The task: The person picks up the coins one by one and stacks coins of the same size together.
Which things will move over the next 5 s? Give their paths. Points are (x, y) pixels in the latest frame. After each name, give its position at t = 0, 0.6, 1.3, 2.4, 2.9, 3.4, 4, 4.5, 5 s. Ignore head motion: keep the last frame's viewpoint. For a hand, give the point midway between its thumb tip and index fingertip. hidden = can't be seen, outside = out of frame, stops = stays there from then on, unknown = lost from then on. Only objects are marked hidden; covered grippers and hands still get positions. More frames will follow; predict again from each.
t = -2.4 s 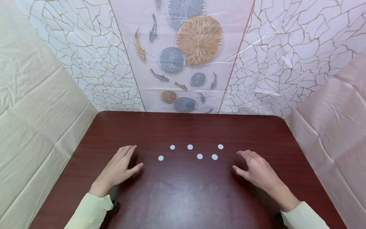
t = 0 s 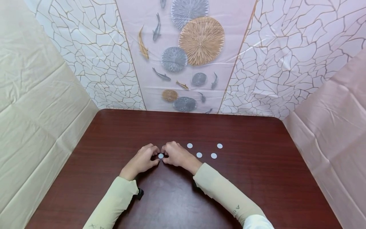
silver coin: (161, 156) (161, 156) (160, 157) (162, 166) stops
left hand: (163, 156) (164, 157) (163, 158) (165, 166) stops
right hand: (167, 156) (167, 157) (168, 159) (171, 167) (172, 170) (174, 163) (177, 151) (177, 147) (176, 146)

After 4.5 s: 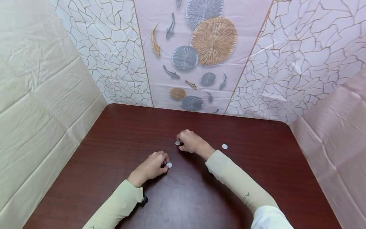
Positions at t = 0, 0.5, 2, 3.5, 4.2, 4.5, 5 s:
silver coin: (178, 143) (178, 143) hidden (178, 147) (174, 159) (172, 162) (170, 164)
right hand: (183, 145) (182, 144) (183, 145) (182, 148) (179, 159) (178, 163) (176, 165)

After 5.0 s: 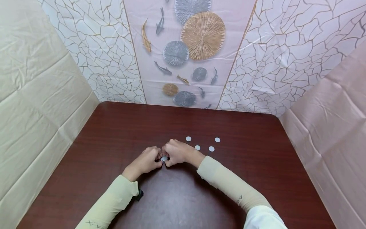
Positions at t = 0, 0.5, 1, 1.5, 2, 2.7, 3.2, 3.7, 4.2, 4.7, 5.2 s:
right hand: (170, 159) (170, 160) (169, 160) (170, 159) (170, 160) (170, 160) (170, 159) (179, 151) (194, 147) (213, 147) (217, 149)

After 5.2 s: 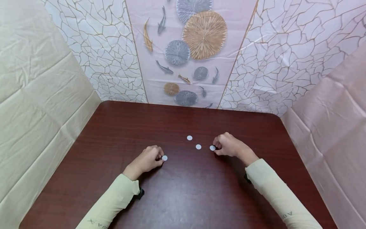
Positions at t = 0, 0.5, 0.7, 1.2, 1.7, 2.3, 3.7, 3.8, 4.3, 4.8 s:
silver coin: (212, 148) (212, 148) (212, 148) (212, 148) (214, 148) (221, 154) (226, 161) stops
left hand: (167, 159) (167, 159) (167, 159) (167, 158) (167, 159) (167, 159) (167, 159) (167, 159) (166, 159) (173, 147)
right hand: (218, 149) (216, 147) (217, 148) (218, 149) (221, 148) (227, 155) (231, 162) stops

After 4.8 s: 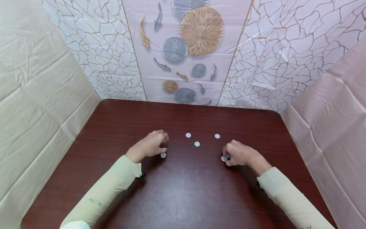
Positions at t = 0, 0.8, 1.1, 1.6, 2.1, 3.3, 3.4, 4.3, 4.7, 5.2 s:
silver coin: (197, 144) (197, 144) (197, 144) (197, 144) (198, 145) (199, 143) (200, 143) (207, 146) (213, 150) (217, 154)
left hand: (171, 145) (194, 139) (199, 141) (201, 144) (200, 145) (202, 144) (203, 144) (210, 147) (216, 151) (220, 155)

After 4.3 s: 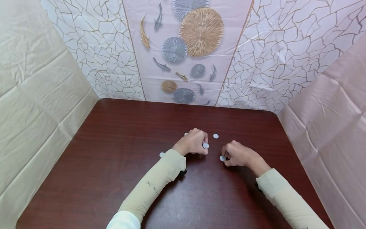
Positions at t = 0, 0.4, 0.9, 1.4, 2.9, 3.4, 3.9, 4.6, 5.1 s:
silver coin: (206, 146) (212, 150) (216, 154) (219, 156) (222, 158) stops
left hand: (209, 147) (215, 150) (219, 155) (222, 157) (223, 158) (223, 157) (223, 157) (223, 157) (220, 156)

